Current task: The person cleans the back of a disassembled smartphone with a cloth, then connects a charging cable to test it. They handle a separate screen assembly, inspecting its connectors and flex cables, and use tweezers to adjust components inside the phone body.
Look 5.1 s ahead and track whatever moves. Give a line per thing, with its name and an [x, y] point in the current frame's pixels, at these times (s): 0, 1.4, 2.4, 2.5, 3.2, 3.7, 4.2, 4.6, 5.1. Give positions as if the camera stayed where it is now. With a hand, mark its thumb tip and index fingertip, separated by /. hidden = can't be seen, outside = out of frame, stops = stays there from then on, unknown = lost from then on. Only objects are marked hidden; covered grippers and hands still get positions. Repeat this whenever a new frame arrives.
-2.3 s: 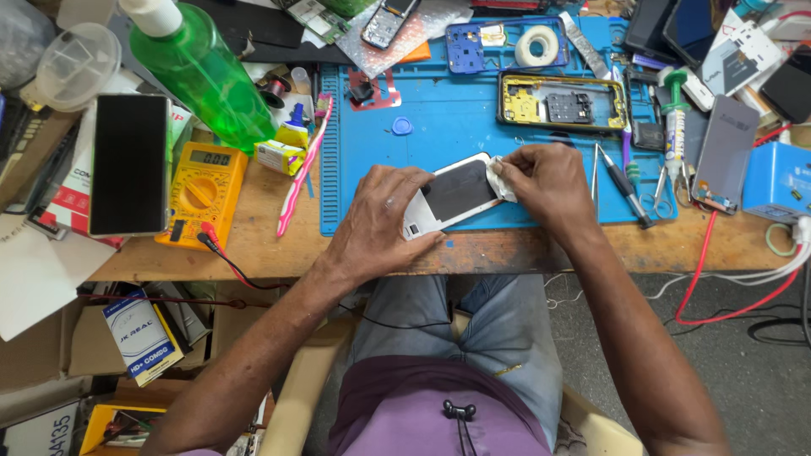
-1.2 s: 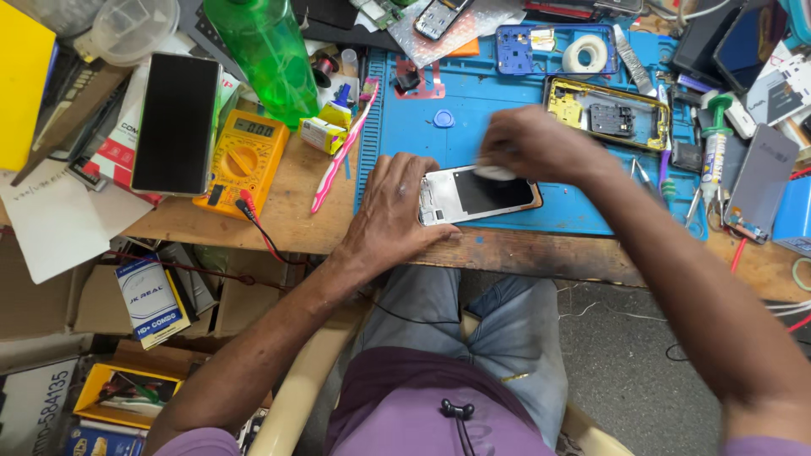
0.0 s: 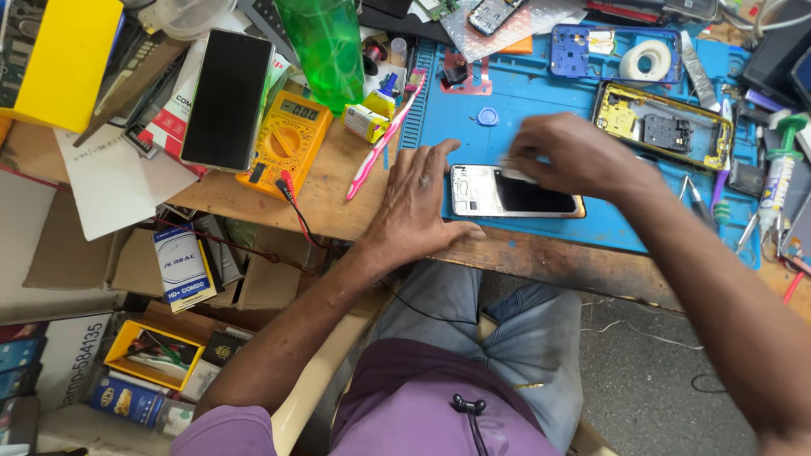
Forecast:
disassembled smartphone body: [517, 191] [510, 172] [523, 172] [515, 172] [506, 181] [512, 183] [510, 186] [510, 184] [518, 181]
white cleaning cloth: [517, 170] [455, 204] [453, 170] [457, 185] [562, 194] [524, 199] [503, 204] [571, 199] [478, 209]
left hand: [477, 233]/[453, 142] [463, 221]/[442, 135] [459, 216]/[446, 139] [462, 219]/[444, 139] [464, 225]/[451, 154] [467, 228]/[455, 159] [467, 231]/[454, 163] [465, 227]/[460, 156] [453, 224]/[470, 151]
right hand: [517, 164]/[515, 158] [475, 209]/[460, 202] [465, 210]/[450, 174] [471, 225]/[448, 180] [552, 239]/[557, 190] [499, 246]/[516, 203] [462, 264]/[495, 214] [546, 233]/[576, 201] [453, 253]/[467, 227]

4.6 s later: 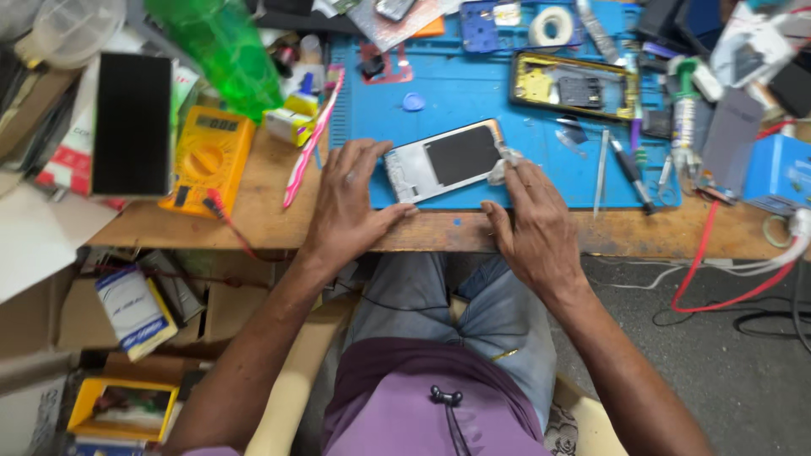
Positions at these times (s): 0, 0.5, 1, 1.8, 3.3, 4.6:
disassembled smartphone body: [444, 161] [439, 160] [463, 163] [464, 156] [443, 160] [446, 161]
white cleaning cloth: [504, 166] [413, 192] [390, 151] hidden [476, 140] [497, 125]
left hand: [410, 211]/[389, 142] [397, 210]/[395, 134] [393, 208]/[387, 125] [407, 210]/[384, 119] [401, 205]/[391, 123] [395, 208]/[391, 128]
right hand: [488, 203]/[510, 167] [400, 239]/[410, 210] [379, 216]/[391, 149] [404, 181]/[415, 127] [495, 136]/[482, 128] [506, 111]/[506, 104]

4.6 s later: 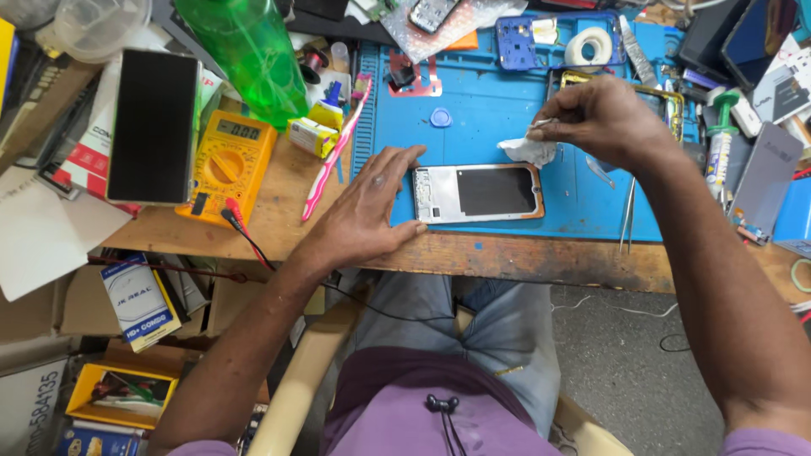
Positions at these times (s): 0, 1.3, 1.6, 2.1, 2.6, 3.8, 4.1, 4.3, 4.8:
disassembled smartphone body: [478, 193] [490, 201] [500, 203] [625, 320] [564, 190] [539, 190] stops
white cleaning cloth: [528, 151] [603, 186] [622, 208] [642, 206] stops
left hand: [418, 229]/[420, 149] [430, 233]/[429, 153] [471, 228]/[491, 155] [538, 325]/[529, 297] [453, 207]/[454, 177] [413, 226]/[410, 215] [449, 365]/[456, 335] [440, 329]/[451, 304] [356, 282]/[352, 266]
right hand: [538, 135]/[538, 127] [603, 188]/[610, 184] [627, 209]/[647, 177] [702, 215]/[685, 210] [576, 227]/[574, 201] [626, 242]/[628, 219] [525, 355]/[516, 333] [488, 367]/[489, 342] [510, 353]/[512, 332]

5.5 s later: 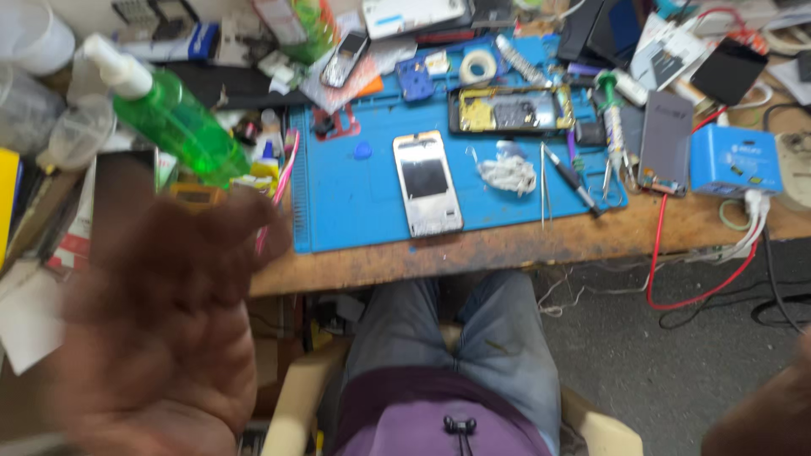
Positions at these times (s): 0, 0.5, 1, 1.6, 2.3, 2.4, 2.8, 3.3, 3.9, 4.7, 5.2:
disassembled smartphone body: [427, 184] [427, 184] [427, 184] [427, 184] [467, 178] [467, 176] [463, 190] [467, 198] [466, 197] [437, 190] [410, 207]
white multi-head charging cable: [634, 266] [634, 266] [634, 266] [634, 266] [634, 266] [634, 266] [634, 266] [634, 266] [634, 266] [647, 313] [601, 336]
left hand: [262, 346]/[241, 261] outside/[22, 66] outside [285, 149]/[278, 71] [441, 168]/[447, 152] [440, 169]/[447, 153] [446, 183]/[451, 161] [451, 189]/[458, 170] [451, 184]/[456, 167] [425, 227]/[431, 203] [404, 244]/[405, 212]
right hand: [571, 236]/[565, 207] [538, 224]/[538, 184] [560, 174]/[586, 113] [405, 227]/[437, 158] [522, 202]/[478, 180] [522, 198]/[487, 176] [494, 158]/[485, 148] [490, 167]/[483, 161] [477, 202]/[501, 164] [647, 323]/[634, 325] [564, 337]/[570, 347]

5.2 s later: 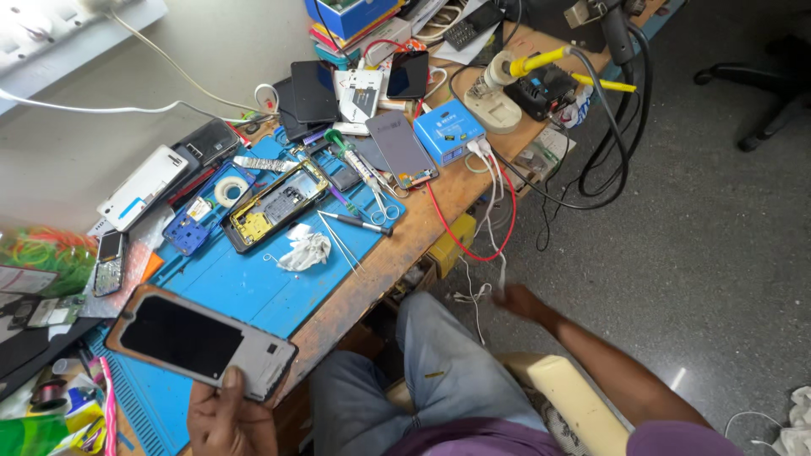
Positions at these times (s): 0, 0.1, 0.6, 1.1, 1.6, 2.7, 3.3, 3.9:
disassembled smartphone body: [203, 342] [202, 343] [514, 358] [404, 330] [305, 327] [352, 356] [384, 371] [241, 278]
white multi-head charging cable: [502, 276] [516, 284] [585, 246] [519, 365] [494, 359] [494, 326] [508, 310] [424, 330]
left hand: [233, 370]/[224, 339] [232, 370]/[222, 342] [499, 383]/[510, 365] [407, 348]/[415, 336] [331, 349]/[337, 323] [362, 374]/[368, 349] [384, 390]/[383, 367] [266, 303]/[260, 291]
right hand: [483, 298]/[496, 301] [506, 324]/[507, 321] [551, 286]/[539, 285] [544, 386]/[543, 386] [606, 350]/[547, 339] [534, 309]/[521, 305] [544, 266]/[534, 242] [372, 277]/[367, 278]

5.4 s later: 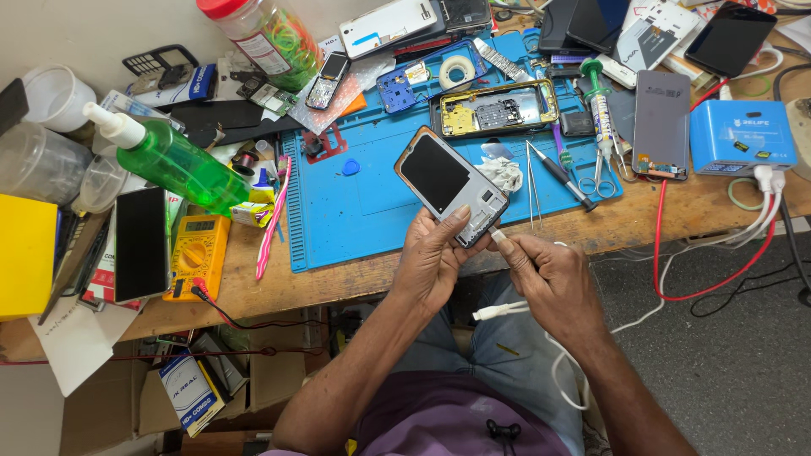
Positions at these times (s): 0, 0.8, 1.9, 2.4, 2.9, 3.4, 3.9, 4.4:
disassembled smartphone body: [451, 186] [442, 174] [424, 174] stops
white multi-head charging cable: [564, 355] [523, 307] [491, 289] stops
grey screen assembly: [660, 123] [660, 123] [571, 125] [416, 63] [411, 68] [410, 75] stops
left hand: [464, 210]/[460, 200] [457, 213]/[452, 196] [474, 153]/[490, 143] [409, 88]/[420, 76] [418, 117]/[406, 73] [424, 120]/[404, 82] [422, 121]/[402, 79] [421, 121]/[404, 88]
right hand: [500, 241]/[494, 250] [536, 238]/[530, 235] [569, 146]/[575, 133] [449, 116]/[448, 102] [451, 112]/[444, 105] [451, 121]/[444, 113] stops

